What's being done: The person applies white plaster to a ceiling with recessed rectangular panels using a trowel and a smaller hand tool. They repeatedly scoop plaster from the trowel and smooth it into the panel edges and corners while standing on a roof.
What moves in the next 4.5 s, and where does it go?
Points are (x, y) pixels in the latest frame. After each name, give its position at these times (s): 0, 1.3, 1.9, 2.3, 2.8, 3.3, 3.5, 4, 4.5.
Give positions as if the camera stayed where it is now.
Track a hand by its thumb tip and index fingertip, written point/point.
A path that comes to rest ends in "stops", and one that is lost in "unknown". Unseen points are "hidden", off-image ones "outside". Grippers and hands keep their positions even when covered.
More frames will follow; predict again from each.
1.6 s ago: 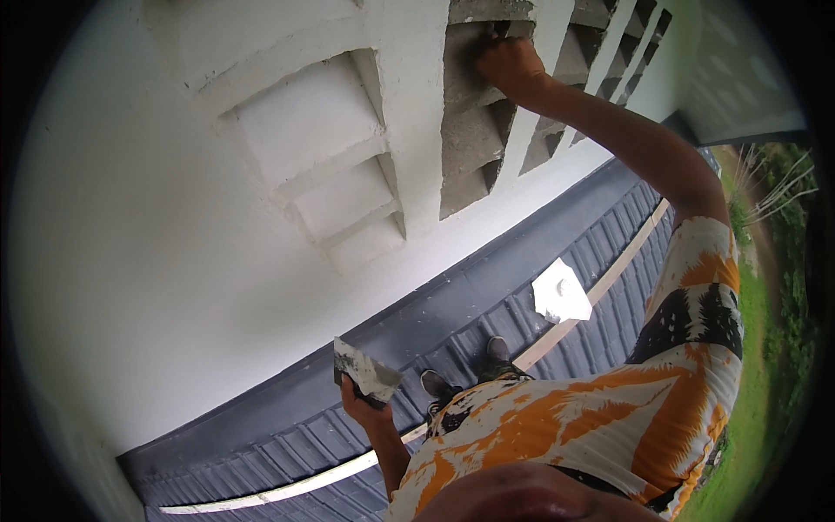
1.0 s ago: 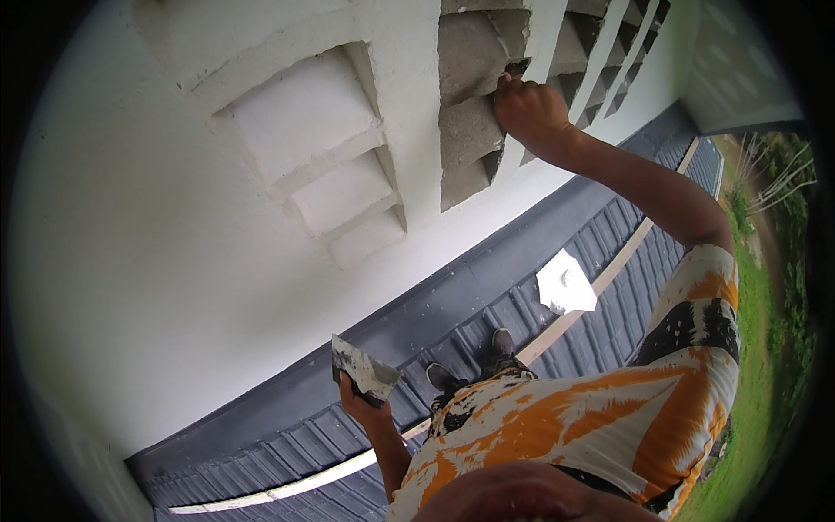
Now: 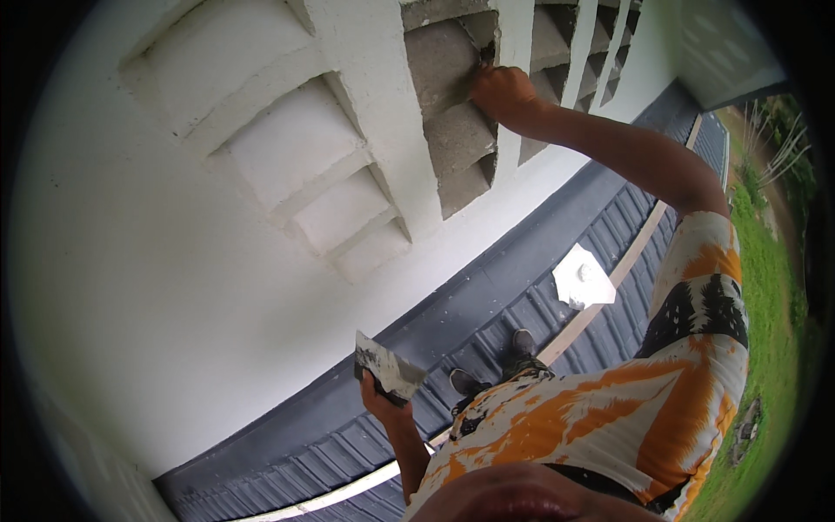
wide plaster trowel with black grip: (386, 368) (403, 326) (397, 352) (397, 358) (392, 359) (386, 363) (386, 364) (390, 363) (395, 335)
small wooden-handled putty knife: (487, 60) (508, 123) (518, 39) (512, 75) (477, 25) (524, 57) (505, 69) (523, 19) (523, 107)
left hand: (365, 373)/(368, 357) (377, 324)/(386, 307) (375, 355)/(382, 335) (374, 359)/(381, 341) (372, 362)/(379, 344) (366, 366)/(374, 347) (364, 366)/(371, 347) (368, 363)/(375, 346) (373, 334)/(382, 315)
right hand: (488, 88)/(487, 84) (527, 133)/(520, 122) (529, 36)/(525, 45) (519, 81)/(517, 83) (476, 31)/(485, 33) (523, 65)/(524, 76) (516, 74)/(517, 85) (536, 26)/(531, 35) (533, 112)/(532, 120)

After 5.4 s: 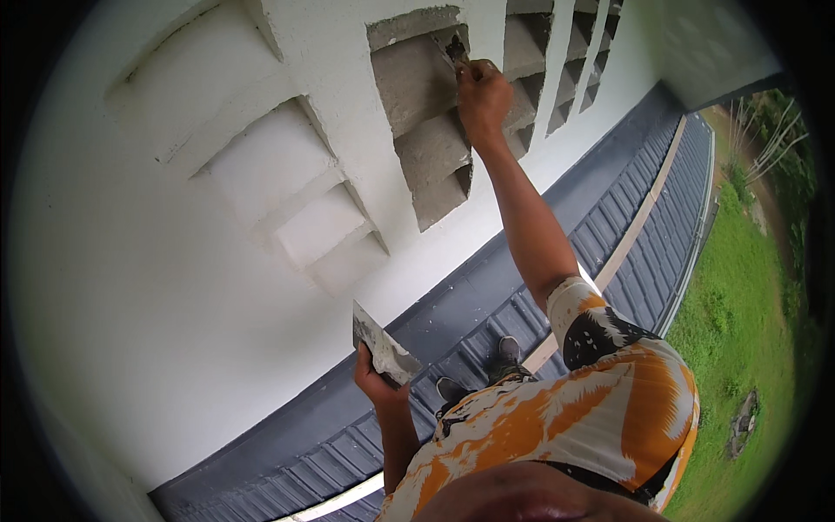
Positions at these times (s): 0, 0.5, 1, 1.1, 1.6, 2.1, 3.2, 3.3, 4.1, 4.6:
wide plaster trowel with black grip: (384, 350) (366, 359) (363, 354) (363, 355) (369, 328) (381, 307) (405, 376) (404, 376) (367, 374) (373, 370)
small wooden-handled putty knife: (459, 57) (468, 92) (455, 59) (458, 77) (430, 204) (499, 70) (490, 108) (481, 106) (476, 64) (481, 30)
left hand: (360, 346)/(366, 331) (347, 355)/(354, 341) (343, 349)/(351, 336) (342, 349)/(351, 337) (353, 318)/(367, 318) (359, 298)/(377, 297) (384, 379)/(392, 370) (382, 377)/(390, 367) (347, 374)/(359, 367) (352, 368)/(362, 361)
right hand: (460, 66)/(468, 72) (466, 104)/(470, 113) (448, 73)/(454, 82) (456, 89)/(462, 99) (446, 199)/(448, 208) (504, 80)/(504, 91) (492, 116)/(489, 123) (486, 111)/(485, 118) (474, 73)/(480, 85) (496, 35)/(494, 51)

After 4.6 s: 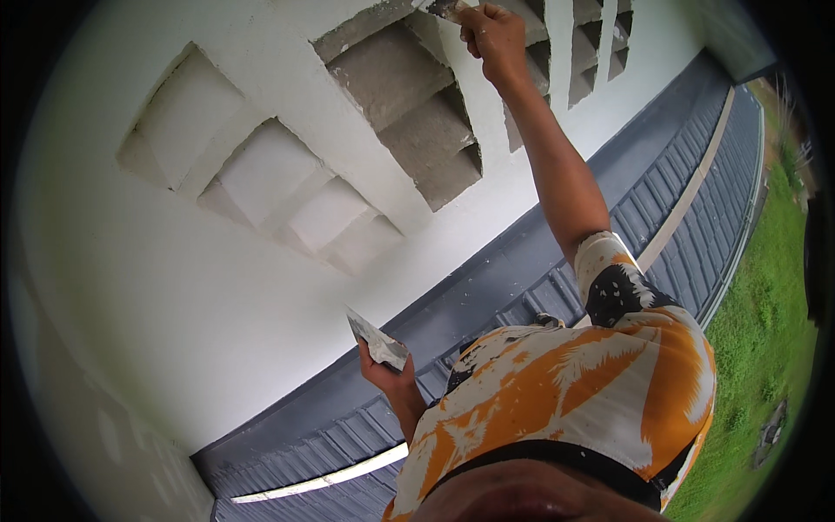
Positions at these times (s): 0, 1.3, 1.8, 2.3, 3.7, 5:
wide plaster trowel with black grip: (377, 342) (395, 350) (387, 341) (376, 349) (385, 276) (415, 232)
small wooden-handled putty knife: (447, 9) (481, 67) (431, 56) (437, 55) (495, 205) (487, 209)
left hand: (358, 340)/(367, 333) (380, 353)/(382, 339) (369, 342)/(375, 332) (358, 348)/(368, 340) (357, 273)/(362, 254) (384, 223)/(384, 215)
right hand: (465, 12)/(466, 28) (486, 68)/(489, 78) (439, 66)/(446, 69) (439, 66)/(447, 70) (498, 208)/(496, 210) (499, 195)/(497, 197)

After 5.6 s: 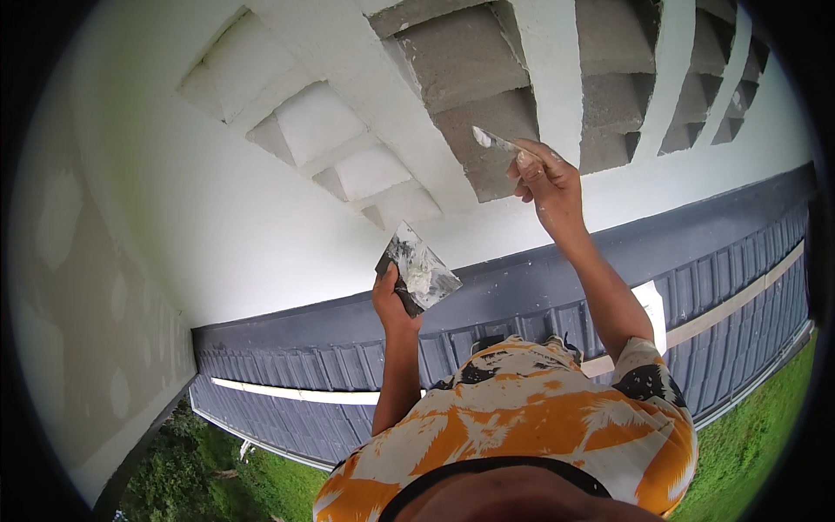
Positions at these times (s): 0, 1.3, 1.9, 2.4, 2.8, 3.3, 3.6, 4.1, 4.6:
wide plaster trowel with black grip: (417, 270) (359, 329) (363, 329) (364, 330) (366, 326) (366, 324) stops
small wooden-handled putty knife: (501, 144) (413, 29) (409, 30) (415, 37) (416, 40) (415, 34) (422, 52) (440, 38) (445, 34)
left hand: (391, 264)/(396, 250) (342, 321)/(349, 313) (345, 323)/(353, 315) (346, 323)/(354, 315) (348, 320)/(357, 311) (349, 318)/(357, 310) (352, 317)/(360, 308) stops
right hand: (521, 152)/(509, 146) (432, 45)/(435, 35) (430, 54)/(431, 41) (427, 57)/(431, 44) (426, 58)/(429, 46) (427, 59)/(425, 51) (435, 70)/(430, 60) (453, 54)/(450, 34) (450, 40)/(448, 23)

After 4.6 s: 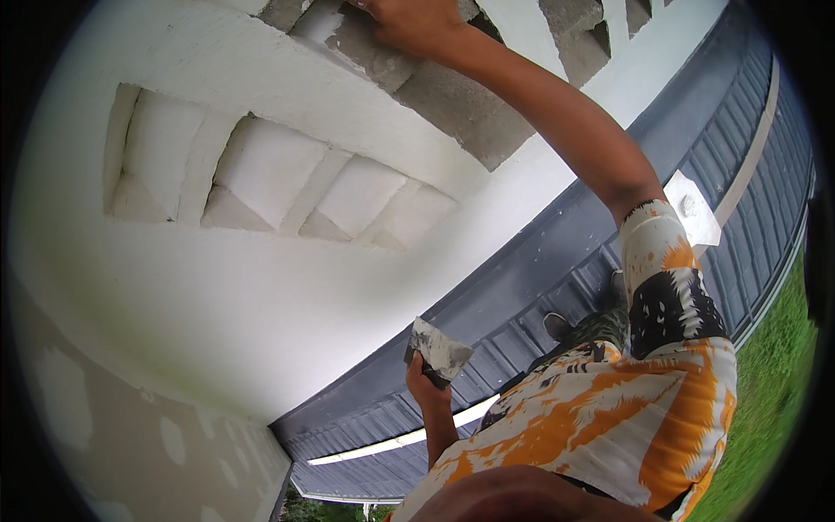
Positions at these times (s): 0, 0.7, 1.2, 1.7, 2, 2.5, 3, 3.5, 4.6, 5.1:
wide plaster trowel with black grip: (437, 351) (444, 346) (445, 343) (400, 267) (397, 230) (413, 232) (419, 237) (404, 245) (444, 350) (449, 347)
small wooden-handled putty knife: (355, 4) (349, 2) (348, 10) (453, 171) (479, 242) (484, 227) (495, 156) (496, 205) outside outside
left hand: (417, 354)/(420, 339) (423, 348)/(426, 334) (423, 343)/(428, 328) (367, 273)/(369, 252) (366, 232)/(363, 218) (381, 235)/(378, 225) (382, 248)/(383, 229) (367, 258)/(363, 243) (425, 359)/(422, 346) (429, 356)/(428, 342)
right hand: (364, 7)/outside (372, 13)/outside (371, 22)/(360, 14) (499, 179)/(458, 171) (543, 238)/(481, 248) (528, 204)/(490, 222) (538, 160)/(501, 165) (533, 174)/(496, 189) outside outside

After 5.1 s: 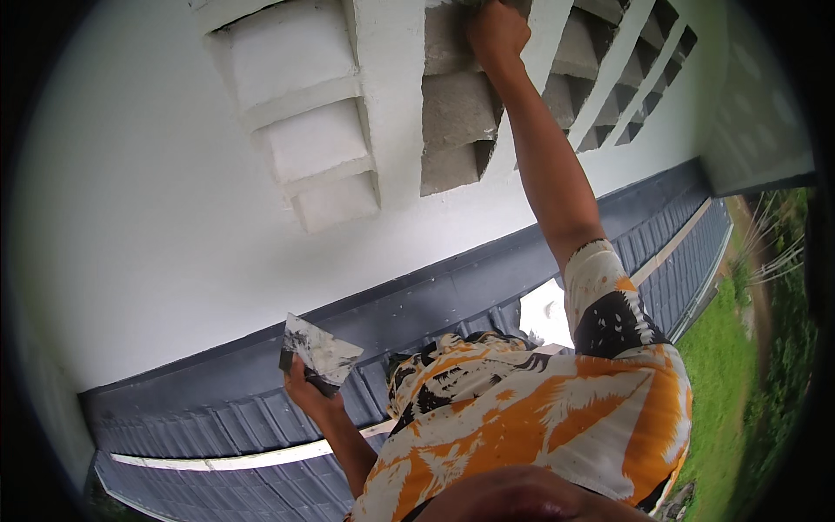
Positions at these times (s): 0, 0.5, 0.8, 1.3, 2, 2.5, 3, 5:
wide plaster trowel with black grip: (318, 354) (326, 356) (330, 356) (341, 346) (342, 346) (344, 344) (331, 341) (328, 191)
small wooden-handled putty knife: (475, 9) (466, 14) (459, 9) outside (472, 7) (473, 11) (470, 13) (450, 167)
left hand: (295, 356)/(294, 343) (303, 359)/(301, 345) (308, 358)/(306, 345) (318, 349)/(316, 335) (322, 347)/(319, 333) (321, 345)/(319, 331) (307, 337)/(308, 322) (290, 185)/(294, 166)
right hand: (477, 16)/(480, 3) (475, 33)/(463, 7) (472, 27)/(461, 8) (472, 21)/outside (477, 6)/outside (476, 22)/(471, 3) (473, 27)/(462, 6) (468, 183)/(446, 177)

